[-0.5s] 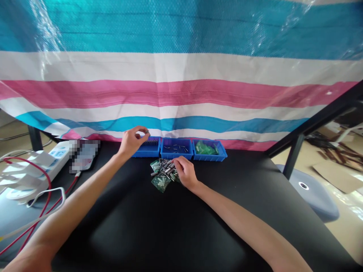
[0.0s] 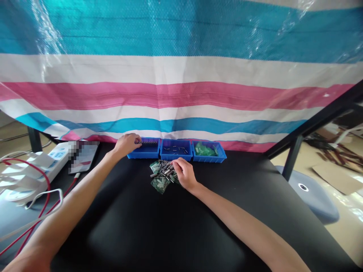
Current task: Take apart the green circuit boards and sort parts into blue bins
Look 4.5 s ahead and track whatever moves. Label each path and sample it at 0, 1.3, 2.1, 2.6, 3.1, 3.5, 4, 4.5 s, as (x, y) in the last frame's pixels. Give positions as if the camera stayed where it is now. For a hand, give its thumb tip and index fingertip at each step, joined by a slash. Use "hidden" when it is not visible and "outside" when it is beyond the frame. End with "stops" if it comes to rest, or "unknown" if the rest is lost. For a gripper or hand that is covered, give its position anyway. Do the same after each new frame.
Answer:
small silver metal cylinder: hidden hidden (158, 164) (170, 160) stops
left hand: (141, 144)/(140, 142) (158, 170)/(155, 170) (157, 168)/(158, 169) (169, 163)/(169, 161) (167, 162)/(170, 161) (167, 162)/(169, 162) (169, 165)/(171, 160) (166, 163)/(170, 159)

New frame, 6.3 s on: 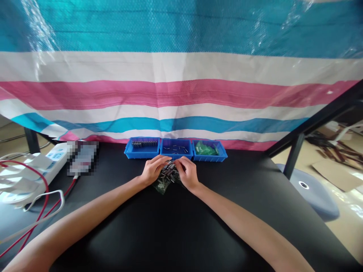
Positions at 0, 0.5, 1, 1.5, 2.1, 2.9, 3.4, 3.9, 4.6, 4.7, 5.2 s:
small silver metal cylinder: (172, 162) (169, 163) (171, 162) (171, 163) (170, 163) (170, 164) (171, 161) (168, 163) (171, 162) (170, 162) (159, 144)
left hand: (166, 163)/(171, 158) (164, 162)/(168, 158) (168, 164)/(171, 159) (168, 164)/(169, 160) (165, 164)/(168, 160) (167, 163)/(170, 159) (164, 163)/(170, 158) (163, 163)/(166, 158) (169, 164)/(170, 159) (168, 164)/(170, 160) (158, 147)/(159, 142)
right hand: (176, 161)/(174, 165) (171, 167)/(169, 163) (175, 164)/(174, 167) (176, 162)/(175, 168) (172, 167)/(169, 162) (175, 162)/(172, 166) (175, 162)/(172, 166) (171, 167)/(168, 163) (174, 165)/(170, 164) stops

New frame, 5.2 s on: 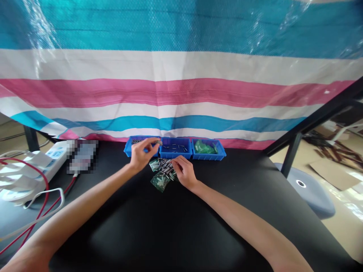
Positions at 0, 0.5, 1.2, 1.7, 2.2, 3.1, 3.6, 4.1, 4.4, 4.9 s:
small silver metal cylinder: (158, 143) (141, 141) stops
left hand: (157, 145)/(158, 141) (142, 141)/(141, 140) (142, 143)/(140, 141) (161, 151)/(160, 152) (166, 160)/(165, 161) (165, 160)/(165, 161) (165, 160)/(164, 161) (163, 158)/(164, 158) (169, 164)/(169, 160) (167, 163)/(168, 160)
right hand: (173, 162)/(169, 164) (174, 162)/(170, 165) (173, 162)/(169, 165) (175, 162)/(171, 164) (175, 161)/(172, 164) (169, 168)/(167, 166) (169, 169)/(166, 168) (172, 164)/(170, 164) stops

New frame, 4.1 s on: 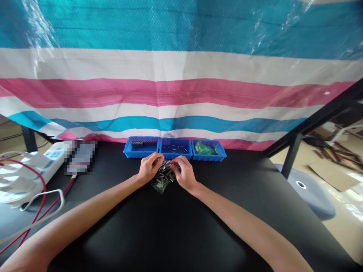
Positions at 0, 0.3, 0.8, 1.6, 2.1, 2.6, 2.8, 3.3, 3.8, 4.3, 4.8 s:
left hand: (163, 159)/(163, 159) (168, 165)/(169, 161) (167, 164)/(167, 161) (162, 160)/(167, 156) stops

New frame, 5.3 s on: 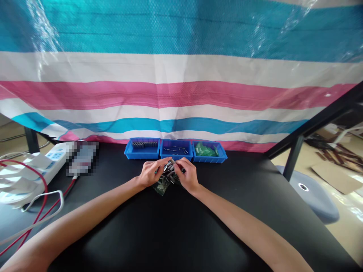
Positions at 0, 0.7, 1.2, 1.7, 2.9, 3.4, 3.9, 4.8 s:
small silver metal cylinder: (172, 161) (173, 161) (169, 163) (170, 162) (170, 164) (169, 163) (169, 165) (145, 131)
left hand: (163, 166)/(169, 161) (164, 168)/(169, 163) (167, 165)/(169, 160) (167, 164)/(168, 159) (165, 165)/(167, 162) (164, 164)/(167, 159) (165, 167)/(167, 164) (154, 132)/(153, 132)

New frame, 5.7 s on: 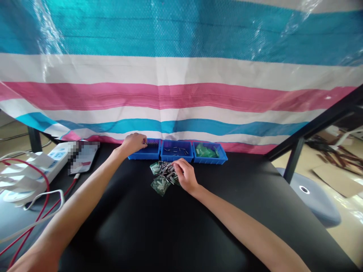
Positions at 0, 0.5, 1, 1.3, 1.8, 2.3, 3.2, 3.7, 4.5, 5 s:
small silver metal cylinder: hidden hidden hidden hidden hidden hidden (160, 163) (165, 160) (171, 164) (171, 164)
left hand: (146, 145)/(144, 143) (152, 145)/(148, 142) (161, 169)/(159, 168) (161, 170)/(159, 167) (160, 167)/(158, 168) (159, 167)/(158, 167) (157, 165)/(156, 166) (166, 161)/(165, 163) (168, 165)/(169, 164) (168, 166)/(168, 165)

